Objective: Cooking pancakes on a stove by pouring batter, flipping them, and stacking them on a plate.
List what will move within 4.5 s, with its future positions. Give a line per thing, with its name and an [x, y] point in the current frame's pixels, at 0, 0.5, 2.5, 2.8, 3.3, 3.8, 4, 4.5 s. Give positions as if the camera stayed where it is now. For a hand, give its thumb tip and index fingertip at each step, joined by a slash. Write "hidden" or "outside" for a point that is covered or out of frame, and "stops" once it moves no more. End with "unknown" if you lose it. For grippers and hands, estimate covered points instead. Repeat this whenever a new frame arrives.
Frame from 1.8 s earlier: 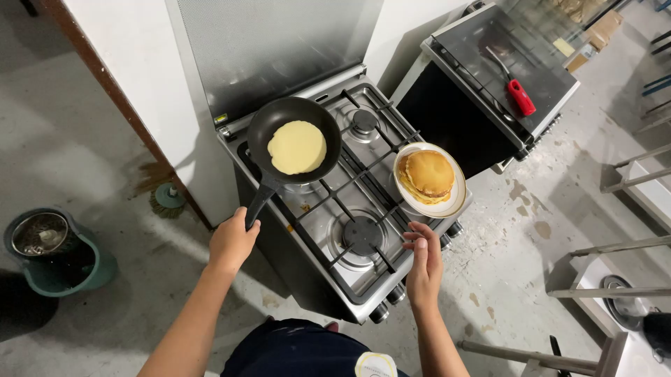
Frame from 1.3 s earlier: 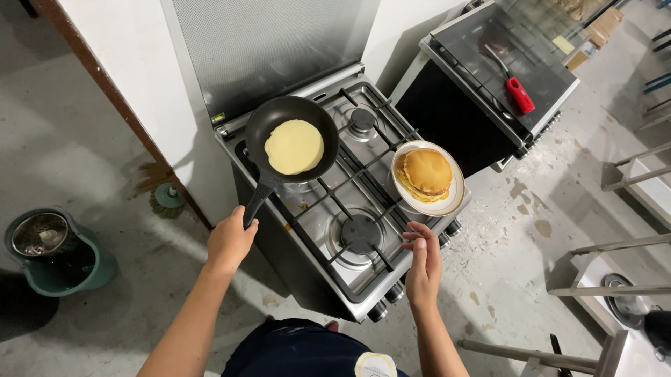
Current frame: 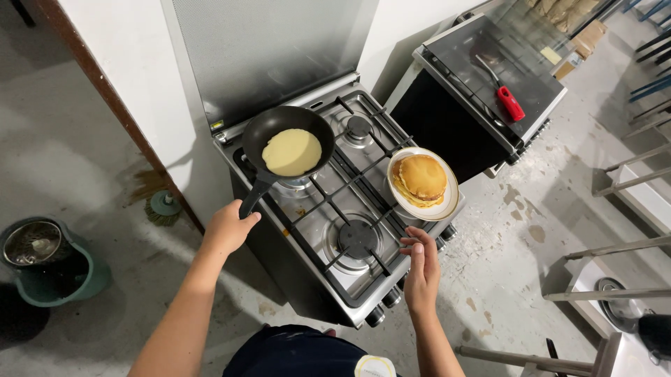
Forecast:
left hand: [258, 214]/[244, 216] [257, 215]/[242, 219] [312, 182]/[307, 176] [407, 291]/[405, 273] outside/[454, 364] outside outside [437, 365]/[415, 341]
right hand: [419, 244]/[410, 230] [419, 243]/[410, 228] [538, 369]/[539, 360] outside outside outside outside outside

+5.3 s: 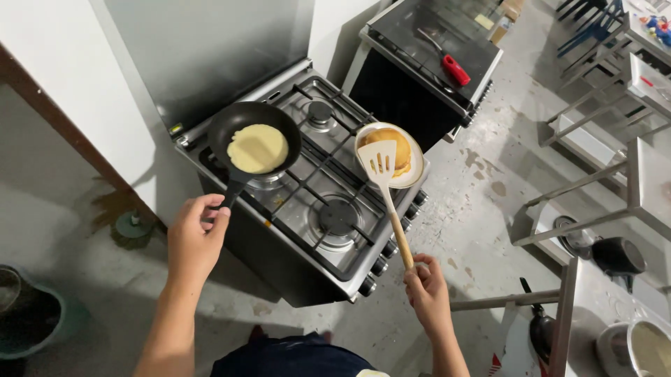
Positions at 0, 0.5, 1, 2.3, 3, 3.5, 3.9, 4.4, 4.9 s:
cream slotted spatula with wooden handle: [392, 210] [321, 140] stops
left hand: [225, 209]/[219, 198] [123, 203]/[114, 200] [134, 176]/[134, 174] [137, 192]/[142, 194] [143, 191]/[147, 193] [148, 190]/[152, 193] stops
right hand: [409, 271]/[412, 261] [351, 210]/[355, 199] [333, 206]/[335, 195] stops

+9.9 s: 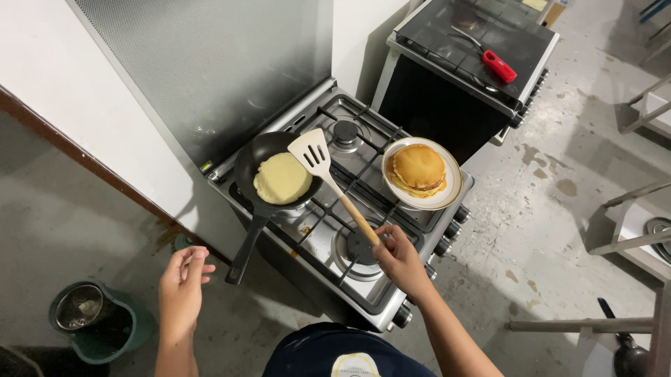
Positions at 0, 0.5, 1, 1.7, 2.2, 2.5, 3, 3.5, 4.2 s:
black frying pan: [278, 173] [278, 173] [278, 173] [278, 173] [278, 173] [278, 173] [271, 180] stops
single pancake: [283, 178] [283, 178] [283, 178] [283, 178] [283, 178] [283, 178] [271, 188] stops
cream slotted spatula with wooden handle: [342, 196] [342, 196] [341, 195] [343, 195] [344, 195] [350, 177] [331, 184] [331, 174] [313, 162]
left hand: [200, 250]/[205, 251] [199, 251]/[205, 251] [200, 251]/[206, 252] [201, 251]/[206, 250] [201, 250]/[207, 250] [233, 258]/[222, 251] [252, 260]/[236, 248] [255, 268]/[248, 260] [266, 269]/[260, 262]
right hand: [374, 247]/[375, 236] [374, 248]/[375, 236] [374, 248]/[374, 235] [375, 246]/[375, 236] [374, 246]/[375, 237] [383, 226]/[385, 216] [369, 228]/[372, 219] [377, 210]/[378, 192] [326, 158]/[326, 158]

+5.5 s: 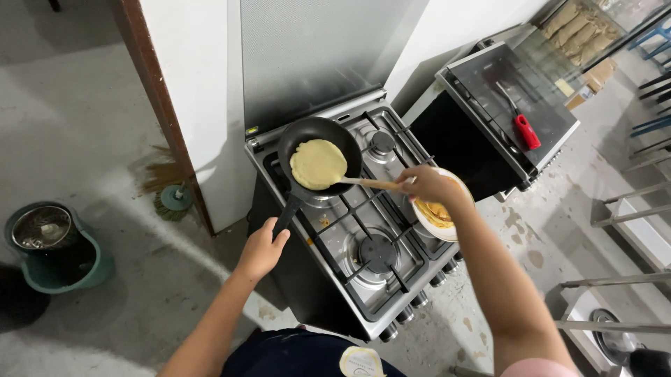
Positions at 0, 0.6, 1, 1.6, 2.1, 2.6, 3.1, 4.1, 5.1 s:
black frying pan: [319, 159] [318, 160] [320, 160] [320, 158] [320, 157] [330, 158] [332, 155] [332, 155] [331, 149]
single pancake: [318, 164] [316, 163] [340, 127] [315, 160] [316, 158] [327, 160] [335, 157] stops
cream slotted spatula with wooden handle: [362, 182] [346, 188] [368, 168] [369, 166] [390, 169] [406, 179] [440, 182] [430, 193] [418, 195]
left hand: [286, 231]/[279, 223] [285, 229]/[279, 226] [285, 228]/[279, 224] [284, 228]/[278, 225] [284, 225]/[278, 222] [278, 216]/[271, 211] [247, 218]/[237, 207] [259, 220]/[253, 210] [262, 220]/[256, 208]
right hand: [400, 188]/[397, 186] [377, 205]/[372, 214] [389, 200]/[391, 194] [390, 210]/[395, 197] [417, 217]/[413, 201] [428, 228]/[423, 214] [449, 238]/[448, 224] [440, 246]/[440, 233] [429, 249]/[429, 234]

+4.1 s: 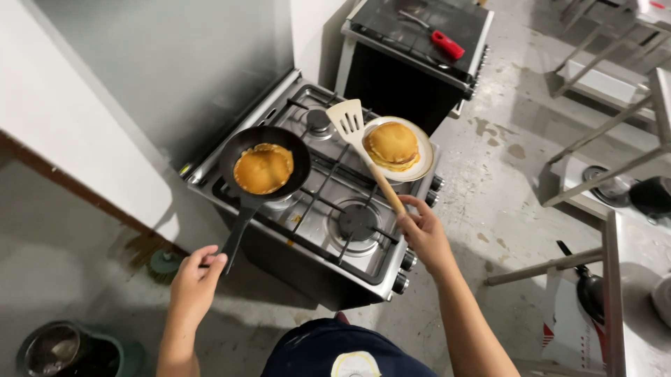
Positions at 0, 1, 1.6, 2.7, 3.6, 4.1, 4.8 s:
cream slotted spatula with wooden handle: [372, 167] [361, 172] [357, 173] [335, 171] [319, 179] [308, 180] [305, 182]
left hand: [220, 257]/[213, 248] [224, 255]/[216, 246] [223, 257]/[213, 248] [207, 272]/[197, 265] [208, 274]/[198, 267] [203, 279]/[193, 269] [213, 274]/[202, 265]
right hand: [398, 214]/[397, 200] [389, 220]/[387, 206] [387, 218]/[385, 204] [370, 210]/[366, 196] [358, 211]/[352, 195] [333, 190]/[327, 183] [326, 192]/[325, 186]

